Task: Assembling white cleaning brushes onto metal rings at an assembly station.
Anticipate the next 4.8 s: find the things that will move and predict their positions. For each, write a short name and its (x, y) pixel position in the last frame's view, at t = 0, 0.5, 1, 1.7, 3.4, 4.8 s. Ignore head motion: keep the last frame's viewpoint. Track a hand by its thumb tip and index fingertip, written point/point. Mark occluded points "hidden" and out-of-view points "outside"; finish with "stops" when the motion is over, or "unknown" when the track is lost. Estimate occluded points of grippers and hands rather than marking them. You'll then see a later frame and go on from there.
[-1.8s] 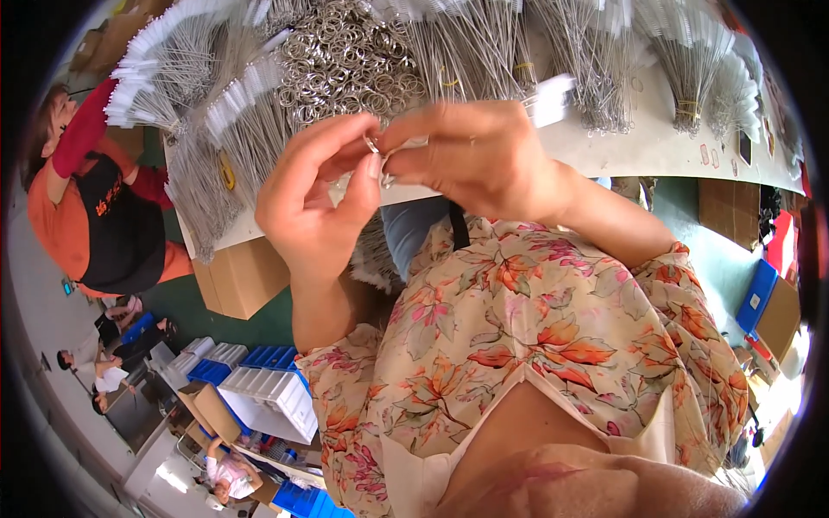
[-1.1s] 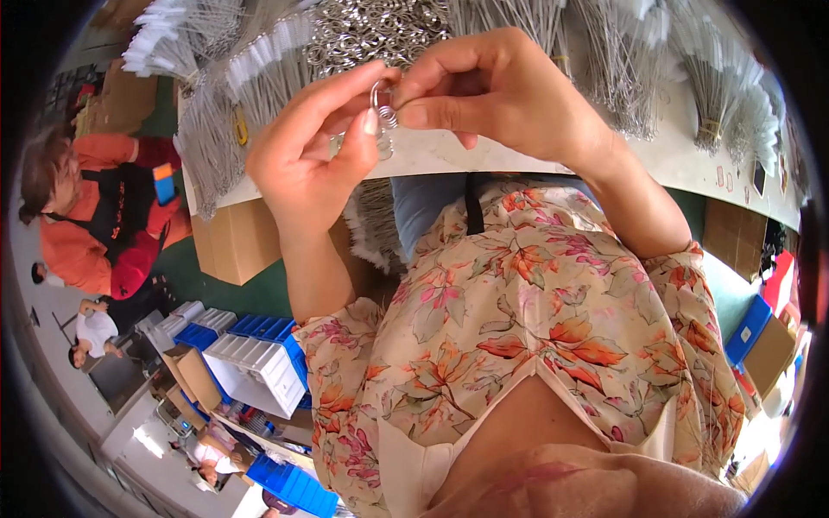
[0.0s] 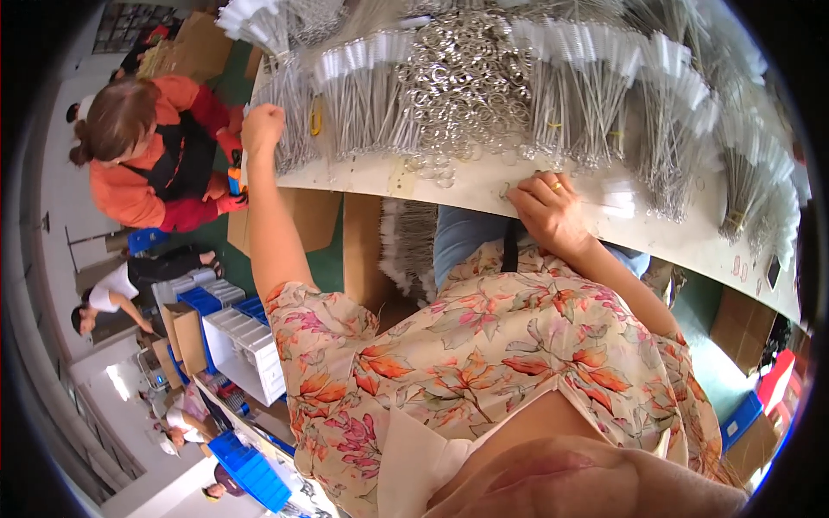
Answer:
white wire brushes on a metal ring: (598, 197) (575, 197) (575, 197) (575, 197) hidden (532, 180)
bunch of thin white brushes: hidden hidden (347, 67) (341, 63) (570, 193) (619, 207)
left hand: (285, 112)/(283, 115) (371, 87)/(362, 91) (332, 74)/(330, 76) (353, 85)/(359, 73) (585, 146)/(582, 135) (512, 161)/(517, 157)
right hand: (525, 203)/(519, 195) (600, 99)/(605, 95) (616, 77)/(615, 80) (703, 144)/(703, 143) (612, 100)/(584, 103) (541, 197)/(540, 191)

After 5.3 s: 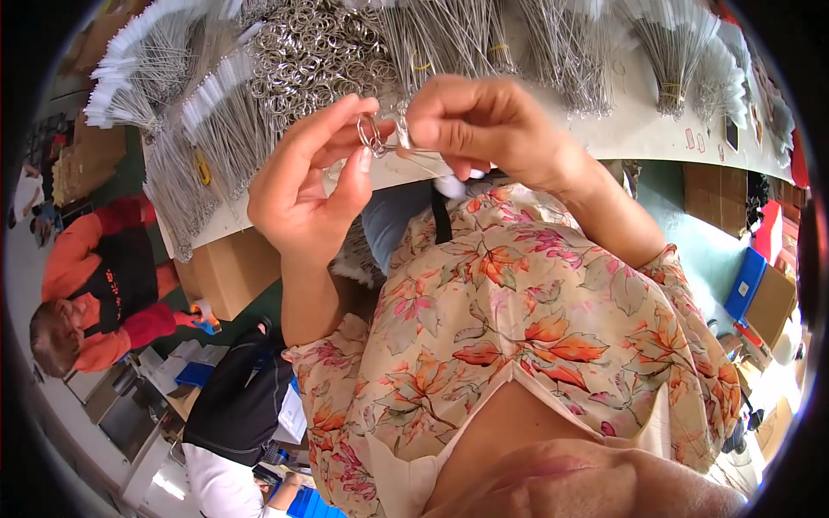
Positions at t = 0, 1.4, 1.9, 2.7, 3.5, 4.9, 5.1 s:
white wire brushes on a metal ring: (404, 155) (327, 191) (267, 258) (360, 272) hidden hidden hidden
left hand: (369, 144)/(364, 105) (295, 171)/(298, 148) (205, 241)/(222, 228) (361, 235)/(358, 233) (176, 53)/(173, 56) outside unknown
right hand: (414, 131)/(406, 146) (349, 182)/(340, 174) (344, 191)/(339, 178) (391, 181)/(395, 181) (527, 106)/(509, 105) outside outside

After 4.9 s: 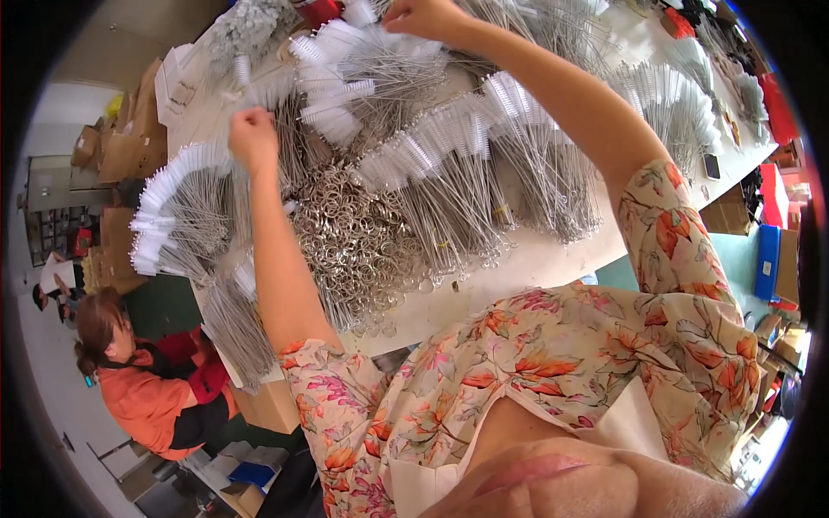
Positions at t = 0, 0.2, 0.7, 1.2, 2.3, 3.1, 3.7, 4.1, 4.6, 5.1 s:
white wire brushes on a metal ring: (245, 91) (166, 144) (277, 229) (356, 221) (447, 307) (478, 283) (437, 300) (437, 312) (486, 273) (421, 308)
left hand: (262, 108)/(259, 112) (199, 153)/(200, 151) (293, 258)/(304, 247) (347, 254)/(369, 247) (458, 242)/(453, 237) (462, 274)/(459, 265) (405, 277)/(417, 271) (419, 280)/(418, 271) (419, 296)/(411, 274) (412, 290)/(397, 269)
right hand: (389, 26)/(392, 25) (383, 46)/(386, 40) outside (613, 22)/outside (454, 189)/(435, 201) (498, 270)/(500, 270) (444, 286)/(439, 280) (447, 301)/(439, 292) (449, 306)/(438, 301) (424, 288)/(419, 282)

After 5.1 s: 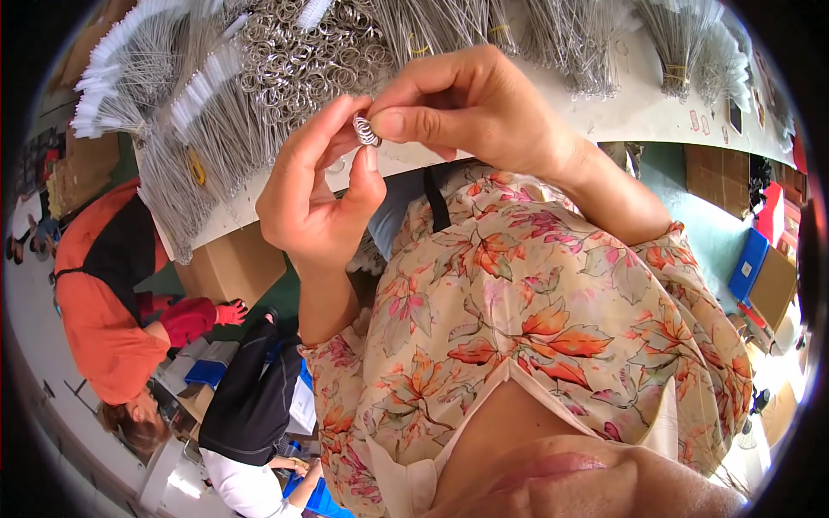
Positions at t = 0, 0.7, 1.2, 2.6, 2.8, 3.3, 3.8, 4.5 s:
white wire brushes on a metal ring: (368, 132) (504, 115) (500, 112) (495, 106) stops
bunch of thin white brushes: hidden hidden hidden (188, 73) (214, 103) (225, 91) (238, 86) (382, 129)
left hand: (363, 142)/(336, 98) (160, 177)/(157, 179) (166, 168)/(165, 169) (203, 103)/(208, 88) (226, 134)/(238, 120) (240, 119)/(255, 107) (256, 108)/(275, 97) (450, 15)/outside
right hand: (384, 130)/(375, 127) (428, 156)/(417, 151) (424, 151)/(416, 147) outside outside (713, 24)/(700, 15) unknown

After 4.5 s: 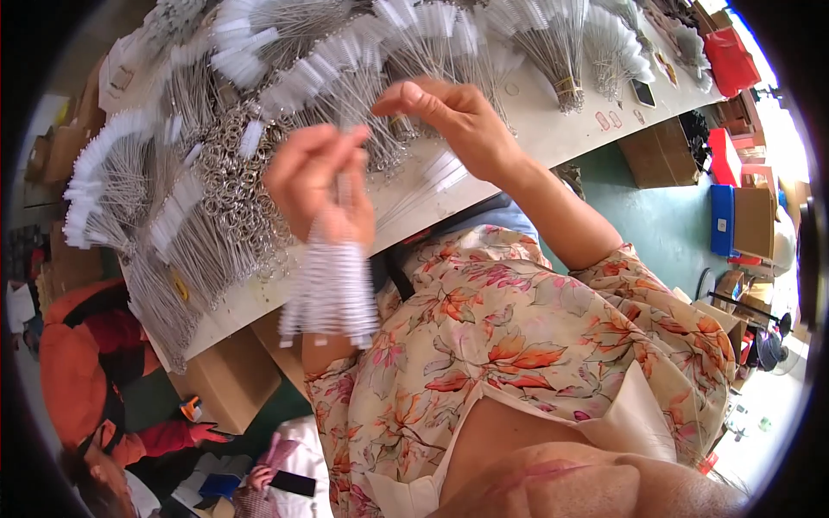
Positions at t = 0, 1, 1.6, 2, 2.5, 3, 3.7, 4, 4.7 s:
white wire brushes on a metal ring: (417, 194) (417, 194) (332, 244) (362, 238) (349, 217) (303, 232) (265, 331) (259, 363) (347, 332)
bunch of thin white brushes: (334, 259) (545, 154) (440, 200) (357, 209) hidden hidden hidden hidden hidden
left hand: (362, 143)/(348, 131) (367, 237)/(349, 230) (312, 245)/(314, 228) (328, 234)/(316, 202) (312, 208)/(296, 169) (254, 222)/(266, 204) (200, 319)/(209, 301) (226, 343)/(235, 330) (360, 308)/(357, 308)
right hand: (399, 106)/(380, 90) (485, 185)/(487, 184) (363, 247)/(358, 244) (362, 216)/(357, 229) (338, 201)/(335, 200) (318, 217)/(312, 215) (256, 302)/(249, 296) (286, 284)/(283, 277) (335, 249)/(334, 244)

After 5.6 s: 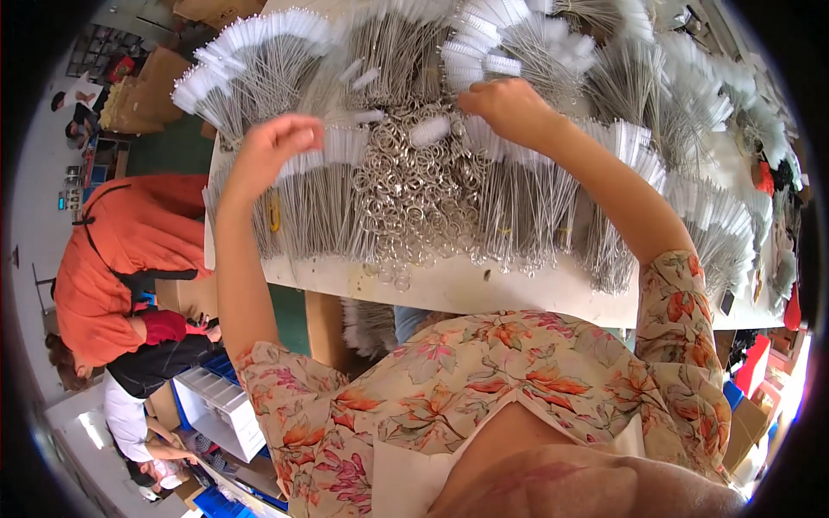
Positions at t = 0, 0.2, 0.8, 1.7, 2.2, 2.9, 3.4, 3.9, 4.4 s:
bunch of white wire brushes: hidden (322, 81) (348, 28) (230, 1) (257, 179) (290, 226) (300, 240) (336, 230) (481, 138)
left hand: (311, 140)/(319, 129) (311, 95)/(312, 87) (346, 41)/(340, 47) (247, 25)/(252, 14) (265, 202)/(281, 195) (298, 253)/(314, 244) (312, 265)/(325, 258) (333, 250)/(350, 242) (496, 177)/(495, 166)
right hand: (484, 103)/(476, 104) (492, 42)/(491, 38) (547, 26)/(545, 19) outside (699, 118)/(705, 124) (656, 68)/(654, 67) (631, 67)/(636, 60) (672, 24)/(674, 25) (499, 164)/(480, 154)

